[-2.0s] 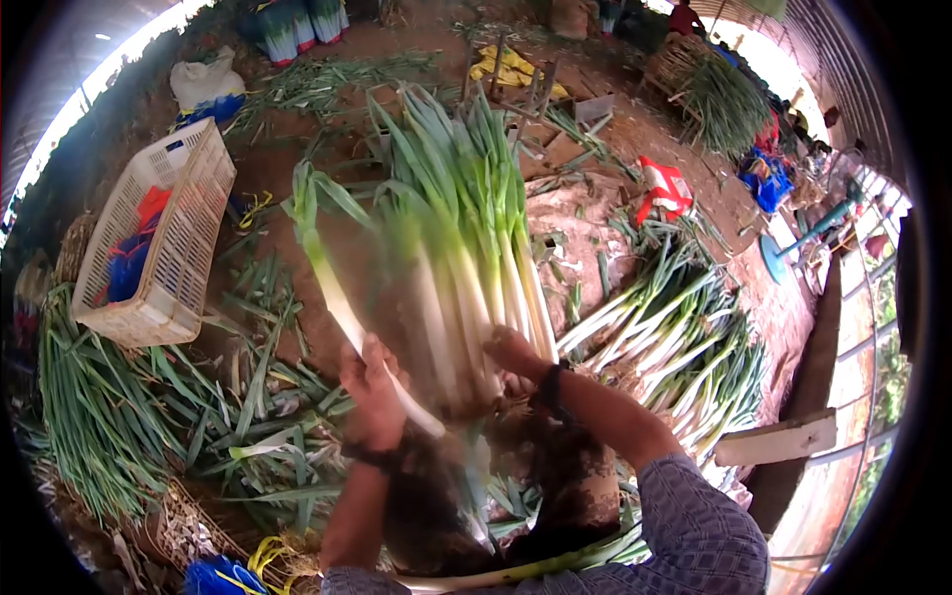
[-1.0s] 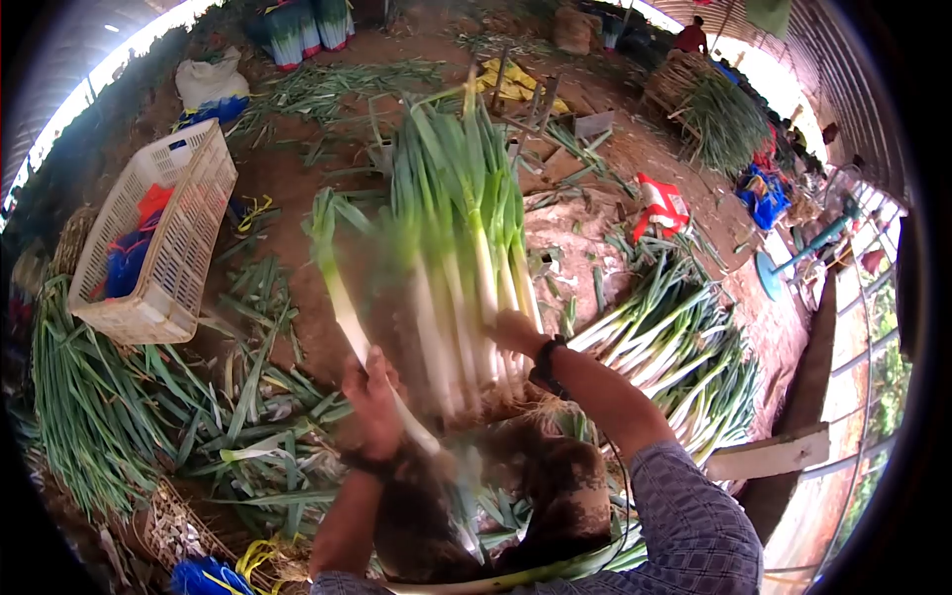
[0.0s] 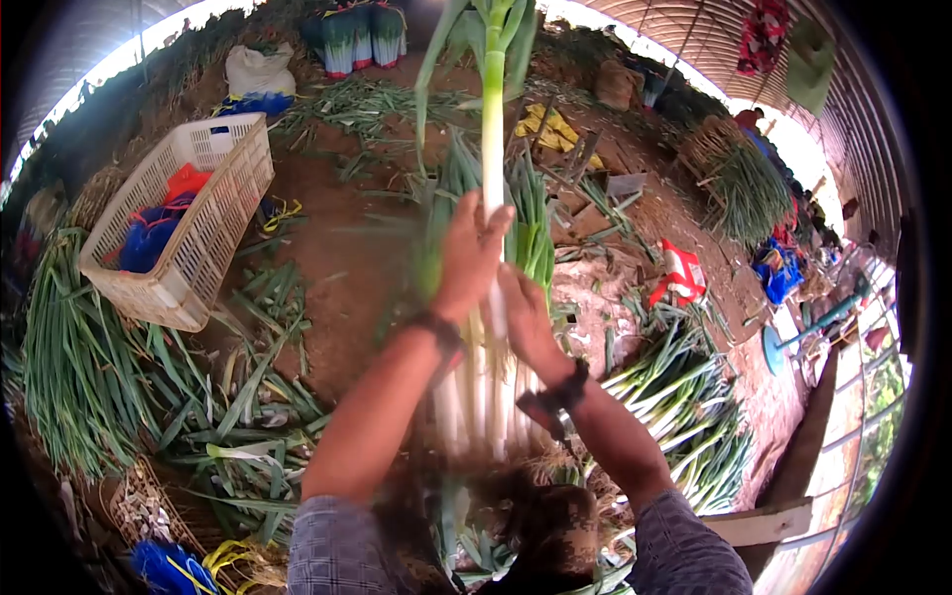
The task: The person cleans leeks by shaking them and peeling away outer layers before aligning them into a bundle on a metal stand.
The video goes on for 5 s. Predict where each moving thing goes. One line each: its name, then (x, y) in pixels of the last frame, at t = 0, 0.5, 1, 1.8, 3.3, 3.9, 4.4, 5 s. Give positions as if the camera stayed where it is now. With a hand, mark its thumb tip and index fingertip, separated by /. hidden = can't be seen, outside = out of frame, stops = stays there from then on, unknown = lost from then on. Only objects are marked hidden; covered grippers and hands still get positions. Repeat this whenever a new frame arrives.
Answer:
single leek with bent leaves: (492, 156) (456, 277) (442, 332) (445, 326) hidden hidden hidden hidden
pair of leeks: outside outside outside outside outside (761, 519) (607, 263) (550, 285)
left hand: (506, 225)/(488, 218) (454, 398)/(453, 400) (438, 412)/(436, 418) (449, 412)/(439, 412) (207, 540)/(179, 515) outside (644, 381)/(628, 363) (569, 333)/(565, 337)
right hand: (504, 276)/(487, 281) (468, 327)/(471, 340) (447, 407)/(456, 415) (443, 438)/(454, 434) outside (699, 590)/(711, 588) (601, 525)/(611, 479) (530, 392)/(532, 389)

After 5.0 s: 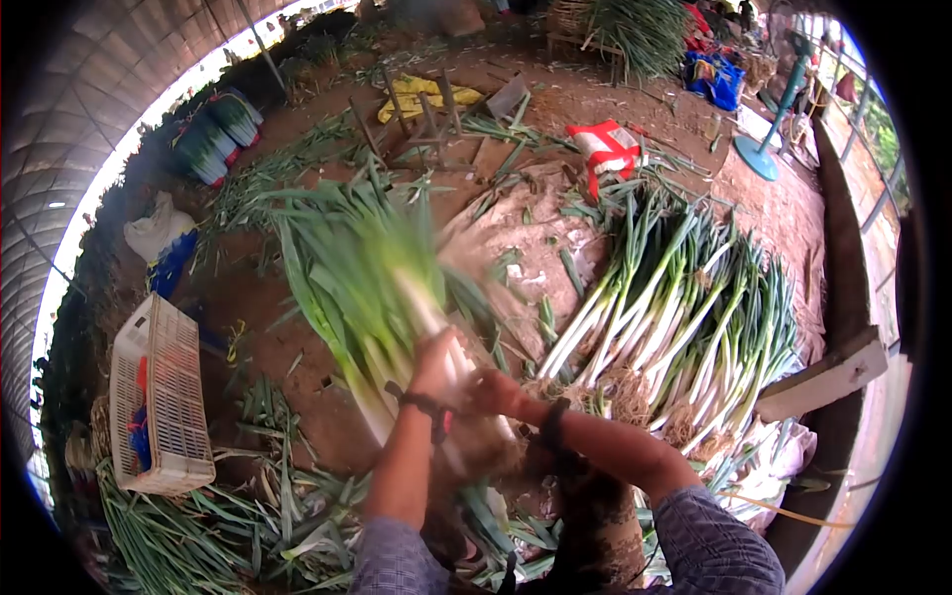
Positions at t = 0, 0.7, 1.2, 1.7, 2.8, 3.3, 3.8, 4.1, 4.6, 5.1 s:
pair of leeks: (412, 289) (424, 332) (427, 327) (440, 322) (463, 302) hidden hidden hidden hidden hidden
pair of leeks: hidden hidden hidden hidden (591, 301) (672, 290) (613, 464) (560, 454) (307, 299) (339, 355)
left hand: (453, 326)/(455, 330) (461, 398)/(457, 401) (462, 400)/(455, 404) (442, 318)/(432, 291) (458, 325)/(446, 293) (459, 333)/(447, 305) (600, 417)/(580, 442) (573, 427)/(582, 414) (311, 335)/(325, 327) (378, 409)/(373, 398)
right hand: (457, 399)/(463, 390) (490, 427)/(502, 430) (485, 427)/(494, 420) (466, 410)/(462, 380) (545, 346)/(573, 347) (675, 349)/(661, 353) (623, 515)/(619, 506) outside/(572, 557) (393, 462)/(402, 452) (397, 450)/(406, 452)

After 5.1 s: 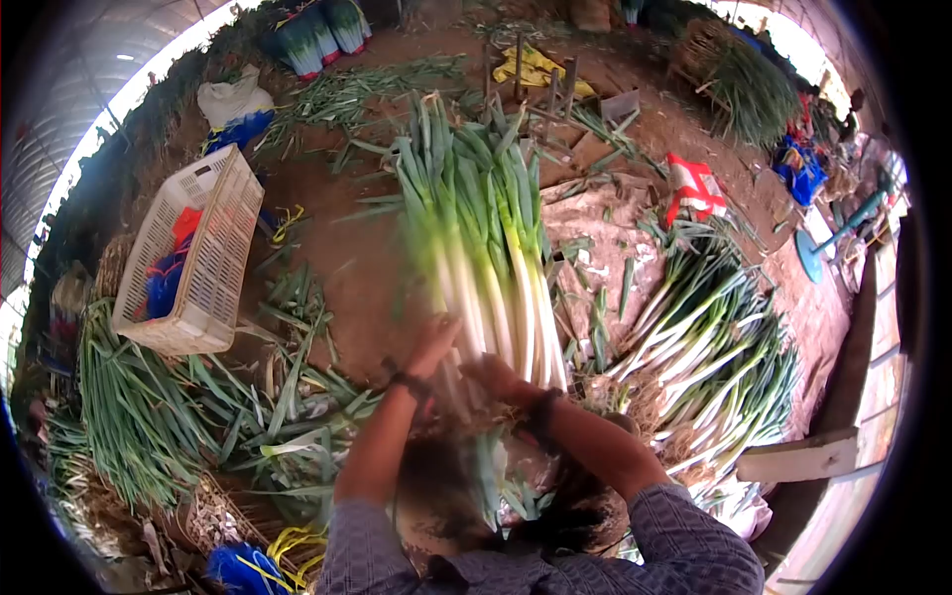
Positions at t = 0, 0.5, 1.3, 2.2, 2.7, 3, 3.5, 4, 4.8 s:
pair of leeks: (443, 260) (438, 237) (442, 270) (445, 282) (444, 272) (441, 281) (452, 276) (452, 276) hidden
left hand: (461, 323)/(451, 313) (443, 293)/(438, 289) (444, 337)/(436, 332) (452, 337)/(445, 339) (450, 344)/(444, 344) (441, 344)/(435, 337) (455, 335)/(437, 323) (424, 227)/(396, 199) (453, 244)/(442, 219)
right hand: (465, 368)/(469, 374) (447, 334)/(444, 346) (451, 376)/(458, 377) (455, 388)/(465, 374) (465, 392)/(475, 380) (455, 394)/(466, 384) (452, 408)/(466, 398) (449, 408)/(460, 376) (460, 401)/(463, 370)

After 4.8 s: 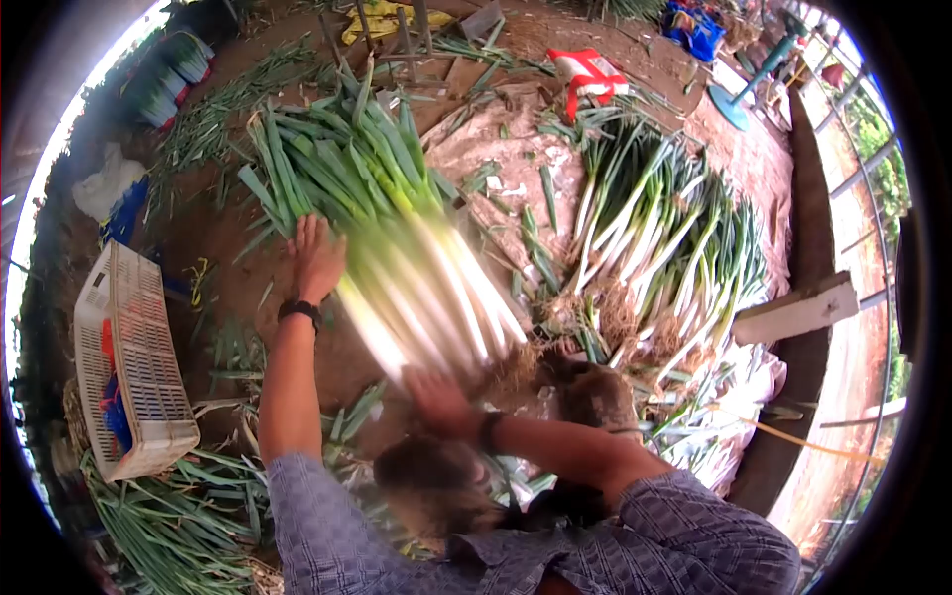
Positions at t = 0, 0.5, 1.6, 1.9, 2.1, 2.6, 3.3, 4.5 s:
bunch of leeks with roots: hidden hidden (726, 285) (726, 285) (726, 285) (726, 285) (718, 291) (738, 325)
left hand: (341, 240)/(320, 218) (407, 347)/(389, 325) (466, 375)/(449, 357) (486, 392)/(470, 376) (505, 393)/(488, 382) (504, 391)/(484, 380) (503, 398)/(479, 383) (524, 389)/(519, 372)
right hand: (420, 398)/(408, 367) (413, 411)/(416, 385) (719, 307)/(734, 317) (706, 302)/(726, 304) (704, 301)/(725, 300) (695, 298)/(723, 299) (699, 303)/(724, 311) (716, 364)/(713, 367)

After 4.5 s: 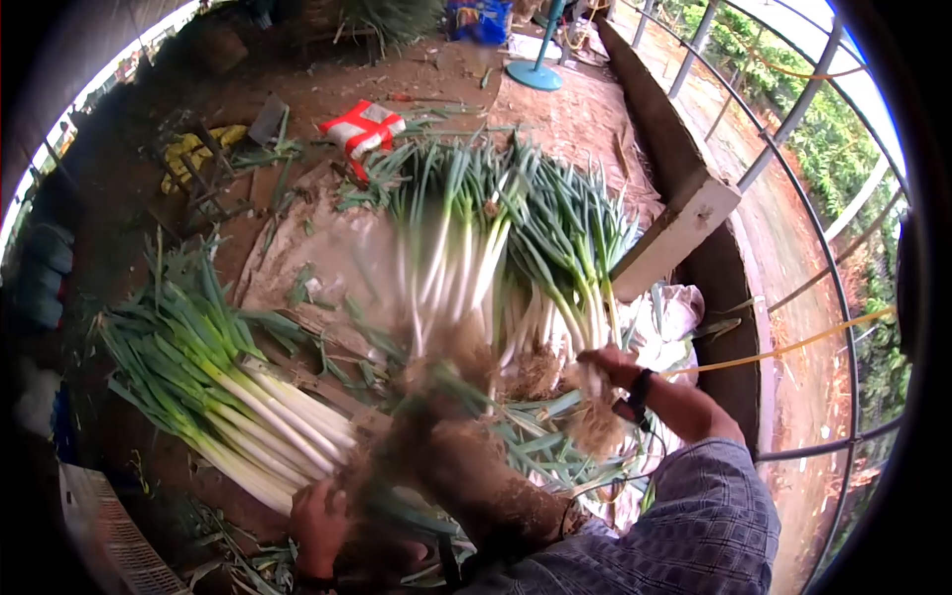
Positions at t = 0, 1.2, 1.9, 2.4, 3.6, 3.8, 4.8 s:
bunch of leeks with roots: (586, 309) outside outside outside outside outside outside
left hand: (345, 498)/(333, 485) outside/(426, 566) outside outside outside outside outside
right hand: (583, 359)/(582, 362) outside outside outside outside stops

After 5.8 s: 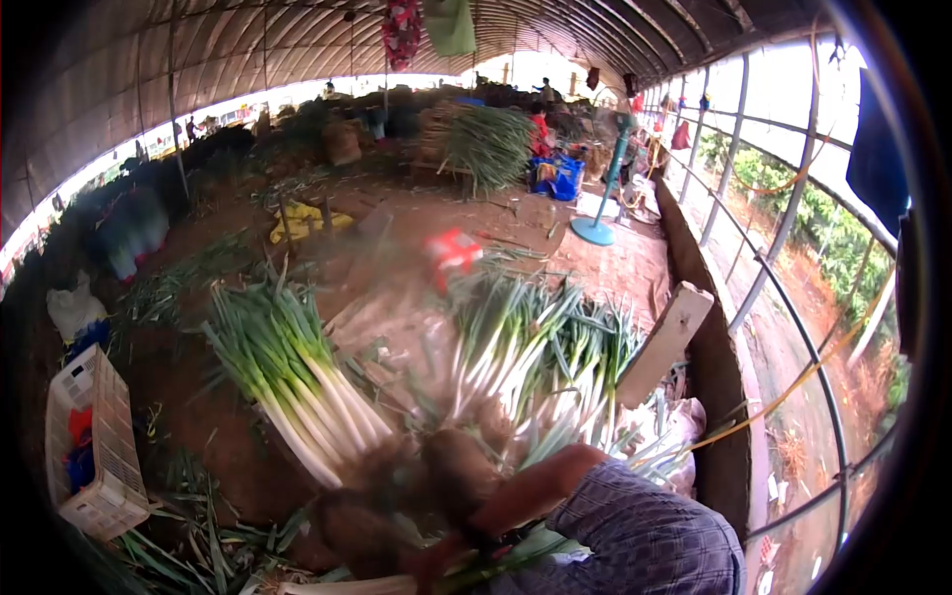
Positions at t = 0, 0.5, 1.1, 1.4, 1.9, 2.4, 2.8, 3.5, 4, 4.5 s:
bunch of leeks with roots: (424, 580) (423, 533) (423, 472) (418, 483) (442, 446) (438, 272) (272, 345) (274, 387) (273, 375) (277, 379)

